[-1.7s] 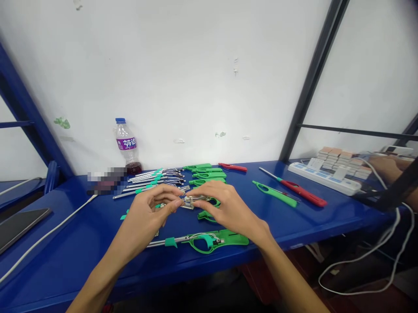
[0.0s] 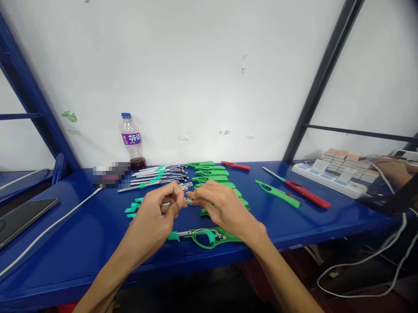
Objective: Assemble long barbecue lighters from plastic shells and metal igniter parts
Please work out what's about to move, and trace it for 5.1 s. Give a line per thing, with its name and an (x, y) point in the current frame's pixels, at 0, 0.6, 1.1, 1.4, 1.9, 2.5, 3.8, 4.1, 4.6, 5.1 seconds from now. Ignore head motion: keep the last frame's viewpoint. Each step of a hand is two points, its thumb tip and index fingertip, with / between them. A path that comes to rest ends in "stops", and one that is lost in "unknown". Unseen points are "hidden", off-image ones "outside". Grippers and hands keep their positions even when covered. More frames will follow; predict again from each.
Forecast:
green lighter body with metal tube: (195, 234) (195, 234) (195, 234) (195, 234) (195, 234) (203, 234) (203, 235) (208, 235) stops
clear lighter fuel tank: (192, 200) (193, 205) (199, 204) (215, 201) (225, 215) (223, 218) (219, 224) (222, 222) (232, 206) (224, 220)
clear lighter fuel tank: (171, 204) (181, 205) (190, 202) (196, 203) (174, 215) (150, 227) stops
left hand: (181, 205)/(178, 210) (172, 222)/(176, 231) (188, 208)/(185, 236) (199, 214)/(201, 241) (190, 223)/(197, 224) (201, 230)/(206, 233) (197, 226)/(202, 236) (209, 224)/(208, 227) (208, 223)/(213, 227) (209, 223)/(211, 228)
right hand: (195, 201)/(192, 206) (200, 203)/(199, 214) (200, 206)/(198, 208) (214, 208)/(212, 205) (225, 236)/(228, 226) (223, 235)/(227, 230) (221, 221)/(220, 224) (221, 220)/(218, 222) (236, 206)/(227, 202) (226, 216)/(228, 227)

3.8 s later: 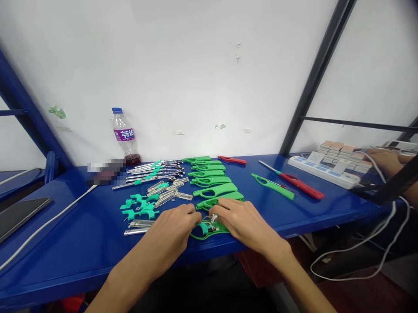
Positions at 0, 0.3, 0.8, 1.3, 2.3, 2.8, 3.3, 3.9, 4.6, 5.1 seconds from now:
clear lighter fuel tank: (214, 217) (217, 215) (227, 200) (219, 214) (218, 215) stops
left hand: (192, 221)/(197, 230) (204, 218)/(204, 220) (203, 217)/(208, 221) (204, 217)/(207, 222) (205, 218)/(206, 222) stops
right hand: (216, 215)/(215, 218) (215, 213)/(213, 216) (230, 200)/(221, 196) (221, 210)/(223, 220) (221, 211)/(222, 221) (221, 212)/(221, 221) (220, 214)/(223, 223) (219, 215)/(221, 224) stops

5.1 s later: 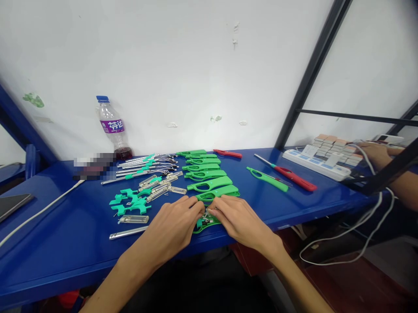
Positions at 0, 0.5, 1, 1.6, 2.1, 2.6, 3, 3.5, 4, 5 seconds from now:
clear lighter fuel tank: (208, 210) (208, 210) (208, 210) (218, 208) (218, 209) (218, 210) (217, 210) (217, 210) (217, 209) (219, 212)
left hand: (197, 213)/(199, 219) (197, 213)/(198, 219) (196, 214)/(198, 220) (200, 211)/(200, 217) (200, 212)/(199, 218) (200, 213)/(199, 218) (200, 213)/(199, 219) (200, 213)/(200, 219) (199, 213)/(199, 218) (201, 228)/(202, 219)
right hand: (210, 211)/(215, 218) (209, 211)/(215, 219) (209, 211)/(215, 218) (210, 212)/(208, 210) (211, 213)/(208, 210) (212, 214)/(209, 213) (211, 215)/(209, 213) (211, 215)/(209, 213) (210, 214)/(208, 213) (213, 209)/(213, 209)

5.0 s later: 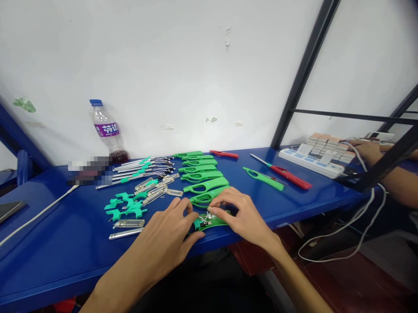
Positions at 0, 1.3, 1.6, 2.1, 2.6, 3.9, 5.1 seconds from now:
green lighter body with metal tube: (197, 224) (197, 226) (196, 226) (197, 226) (178, 226) (177, 225) (179, 215)
green plastic cover shell: (264, 178) (264, 178) (264, 178) (264, 178) (264, 178) (202, 223) (205, 222)
left hand: (198, 230)/(198, 221) (199, 229)/(203, 226) (198, 230)/(205, 224) (198, 232)/(205, 221) (154, 204)/(154, 199) (174, 223)/(180, 222) (168, 220)/(179, 205)
right hand: (209, 211)/(209, 211) (211, 218)/(207, 217) (211, 218)/(209, 219) (217, 201)/(211, 209) (269, 178)/(269, 179) (215, 221)/(213, 214) (217, 231)/(211, 216)

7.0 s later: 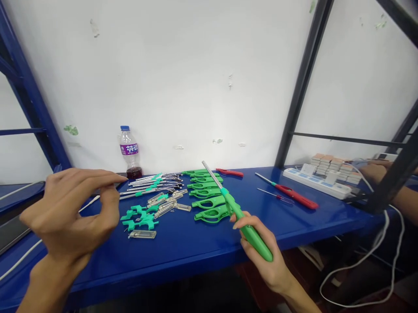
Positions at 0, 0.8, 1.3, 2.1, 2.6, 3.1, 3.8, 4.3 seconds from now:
green lighter body with metal tube: (231, 203) (230, 207) (220, 207) (180, 237) (180, 240) (201, 236) stops
green plastic cover shell: (248, 229) (248, 227) (241, 225) (209, 236) (206, 232) (214, 230) stops
purple-handled screwdriver: (277, 197) (277, 197) (277, 197) (277, 197) (273, 196) (275, 196) (280, 193) (274, 167)
left hand: (115, 191)/(123, 181) (135, 193)/(144, 194) (167, 219)/(185, 220) (168, 244)/(182, 232) (166, 227)/(175, 218) (173, 207)/(173, 212) (195, 205)/(198, 206) (200, 206)/(203, 210)
right hand: (241, 237)/(235, 231) (242, 242)/(237, 226) (233, 240)/(221, 223) (271, 200)/(263, 194) (277, 196)/(270, 192) (277, 197)/(272, 195) (278, 194)/(276, 190) (265, 163)/(269, 159)

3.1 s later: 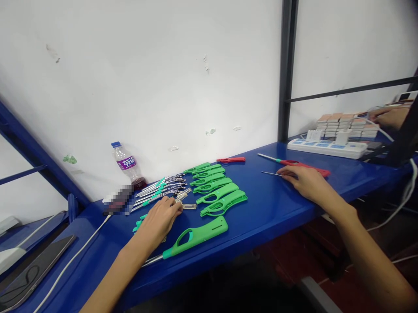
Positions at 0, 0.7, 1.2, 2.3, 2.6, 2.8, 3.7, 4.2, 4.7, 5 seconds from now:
purple-handled screwdriver: (280, 175) (282, 171) (253, 153) (205, 186) (206, 186) (205, 187) (206, 198) (207, 204) (209, 205) (212, 205)
left hand: (178, 209)/(181, 214) (194, 205)/(199, 205) (200, 205)/(205, 208) (207, 213)/(212, 210) (209, 213)/(212, 210) (210, 213)/(213, 209) (213, 214)/(213, 202) (216, 218)/(219, 206) (217, 219)/(221, 209) (218, 220)/(221, 210)
right hand: (283, 174)/(277, 174) (282, 172)/(279, 168) (248, 147)/(254, 141) (203, 174)/(205, 167) (202, 175)/(206, 172) (202, 175)/(207, 174) (214, 165)/(207, 183) (200, 189)/(199, 202) stops

